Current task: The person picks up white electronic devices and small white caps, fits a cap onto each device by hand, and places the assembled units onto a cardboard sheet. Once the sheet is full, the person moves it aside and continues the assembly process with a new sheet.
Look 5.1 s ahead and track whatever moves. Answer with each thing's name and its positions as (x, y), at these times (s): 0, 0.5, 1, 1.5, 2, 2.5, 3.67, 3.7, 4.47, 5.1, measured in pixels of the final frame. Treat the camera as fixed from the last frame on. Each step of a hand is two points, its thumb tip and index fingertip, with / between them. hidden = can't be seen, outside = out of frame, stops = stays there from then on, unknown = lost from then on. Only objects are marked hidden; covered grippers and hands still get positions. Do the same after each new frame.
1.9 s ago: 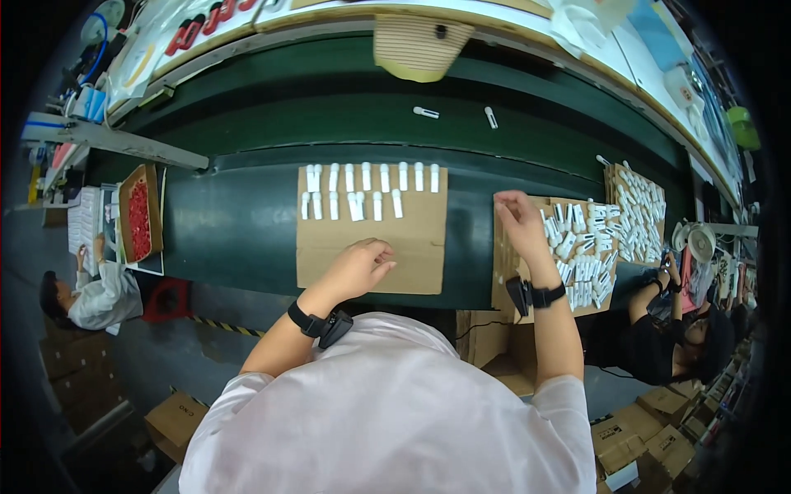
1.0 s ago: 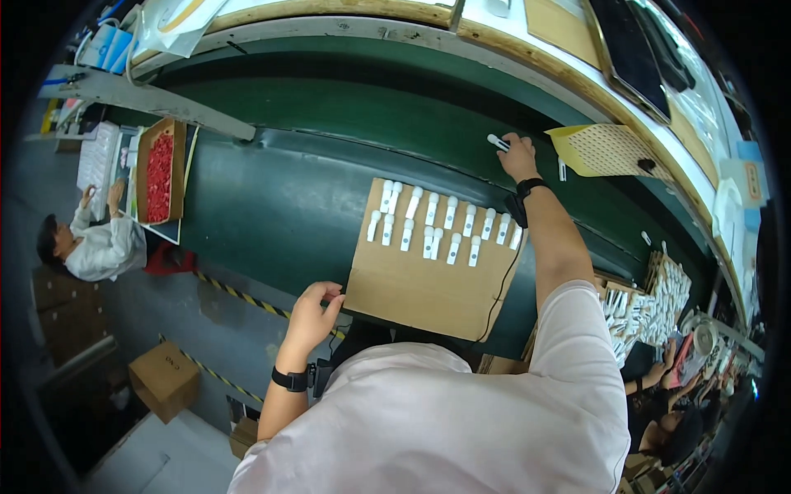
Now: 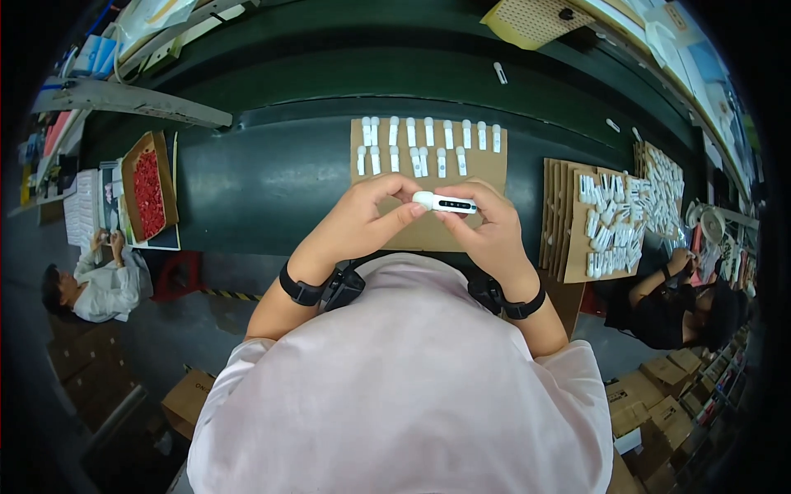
white capped electronic device: (445, 203) (444, 218) (453, 188) (476, 161) stops
white capped electronic device: (501, 73) (501, 73) (501, 73) (501, 73) (501, 73) (443, 68) (441, 220) (441, 222) (439, 242) (492, 174)
left hand: (422, 209)/(421, 198) (423, 224)/(423, 210) (406, 200)/(408, 184) (363, 198)/(361, 188) (368, 188)/(365, 181) (343, 201)/(338, 195) (411, 224)/(414, 205) (411, 226)/(414, 207) (409, 240)/(416, 224) (372, 195)/(373, 183)
right hand: (441, 214)/(441, 193) (445, 226)/(444, 204) (459, 201)/(461, 188) (472, 170)/(479, 170) (473, 128)/(481, 122) (436, 88)/(439, 78) (436, 228)/(438, 205) (436, 229)/(438, 208) (437, 238)/(439, 221) (486, 182)/(494, 179)

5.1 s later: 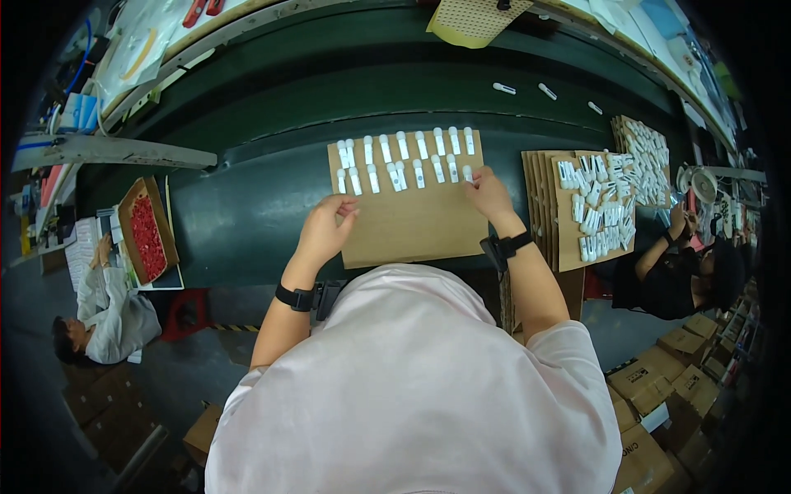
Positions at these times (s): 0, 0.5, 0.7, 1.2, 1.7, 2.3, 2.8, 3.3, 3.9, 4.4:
white capped electronic device: (504, 88) (504, 88) (504, 88) (480, 81) (472, 105) (436, 239) (408, 272) (402, 260) (362, 222) (346, 215)
left hand: (355, 213)/(354, 202) (353, 214)/(350, 206) (355, 214)/(350, 206) (347, 229)/(342, 222) (370, 207)/(366, 198) (409, 233)/(411, 213) (404, 248)/(405, 234) (397, 248)/(392, 230) (365, 216)/(363, 200) (346, 208)/(343, 203)
right hand: (466, 184)/(474, 180) (467, 172)/(480, 169) (482, 152)/(493, 147) (479, 97)/(483, 87) (472, 133)/(471, 123) (436, 231)/(433, 212) (427, 247)/(424, 232) (424, 246)/(420, 229) (425, 230)/(423, 213) (440, 222)/(441, 212)

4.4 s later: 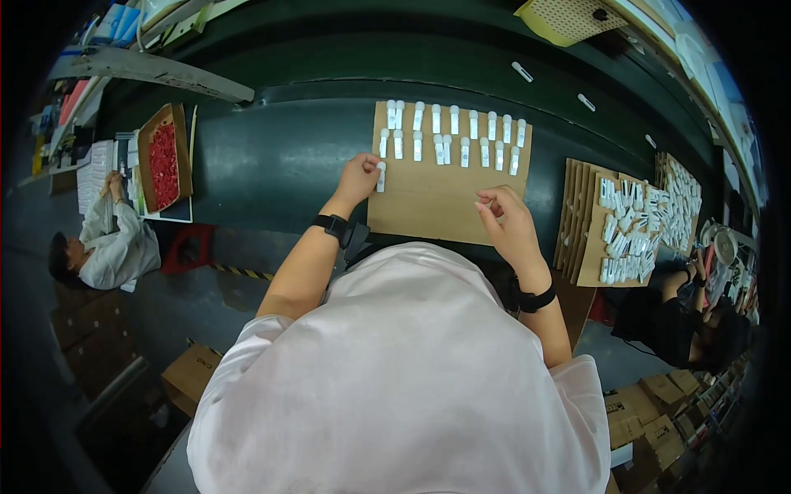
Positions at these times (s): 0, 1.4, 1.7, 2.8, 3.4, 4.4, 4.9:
white capped electronic device: (381, 177) (396, 170) stops
white capped electronic device: (523, 72) (523, 72) (523, 72) (468, 185) (448, 200) (388, 159) (386, 161)
white capped electronic device: (586, 103) (556, 89) (556, 95) (537, 205) (501, 237) (480, 218) (470, 211)
left hand: (380, 171)/(378, 165) (340, 191)/(334, 189) (330, 210)/(326, 210) (450, 197)/(457, 175) (425, 202)/(425, 183) (395, 165)/(396, 157) (394, 170)/(395, 159)
right hand: (480, 207)/(483, 196) (555, 100)/(559, 90) (510, 70)/(506, 59) (476, 203)/(479, 180) (460, 212)/(465, 192) (476, 225)/(482, 216) (466, 218)/(471, 208)

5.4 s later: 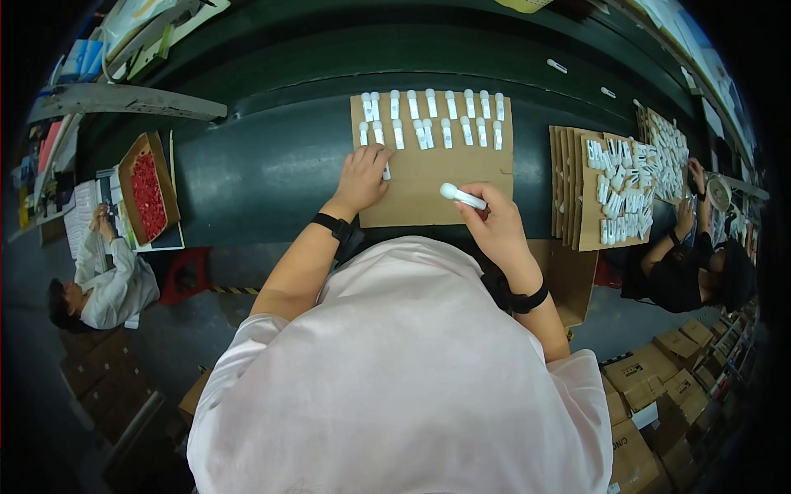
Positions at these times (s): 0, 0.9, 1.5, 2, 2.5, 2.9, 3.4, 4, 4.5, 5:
white capped electronic device: (463, 196) (461, 197) (464, 204) (461, 191) (420, 174) (402, 163) (403, 154) stops
white capped electronic device: (557, 65) (557, 65) (557, 65) (557, 65) (557, 65) (557, 65) (557, 65) (557, 65) (557, 65) (466, 22)
white capped electronic device: (608, 93) (608, 93) (608, 93) (608, 93) (608, 93) (608, 93) (608, 93) (557, 52) (541, 28) outside
left hand: (384, 180)/(392, 153) (438, 201)/(439, 185) (439, 209)/(437, 190) (436, 197)/(438, 181) (399, 178)/(399, 163) (346, 189)/(345, 184) (353, 180)/(350, 174) (321, 200)/(316, 198) (337, 221)/(334, 219) (365, 176)/(360, 165)
right hand: (459, 205)/(464, 192) (455, 206)/(457, 189) (455, 209)/(461, 192) (454, 203)/(459, 184) (426, 188)/(430, 179) (405, 174)/(414, 174) (420, 168)/(430, 168) (541, 84)/(541, 75) (486, 51)/(479, 38) (455, 67)/(456, 62)

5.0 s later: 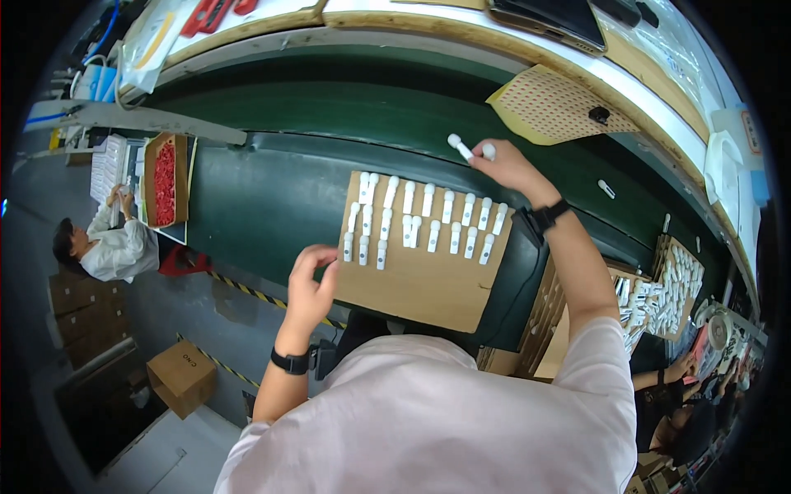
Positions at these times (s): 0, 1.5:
white capped electronic device: (461, 147) (237, 371)
white capped electronic device: (488, 152) (202, 435)
left hand: (336, 264)/(334, 253) (311, 323)/(312, 310)
right hand: (471, 160)/(476, 152) (332, 339)/(335, 323)

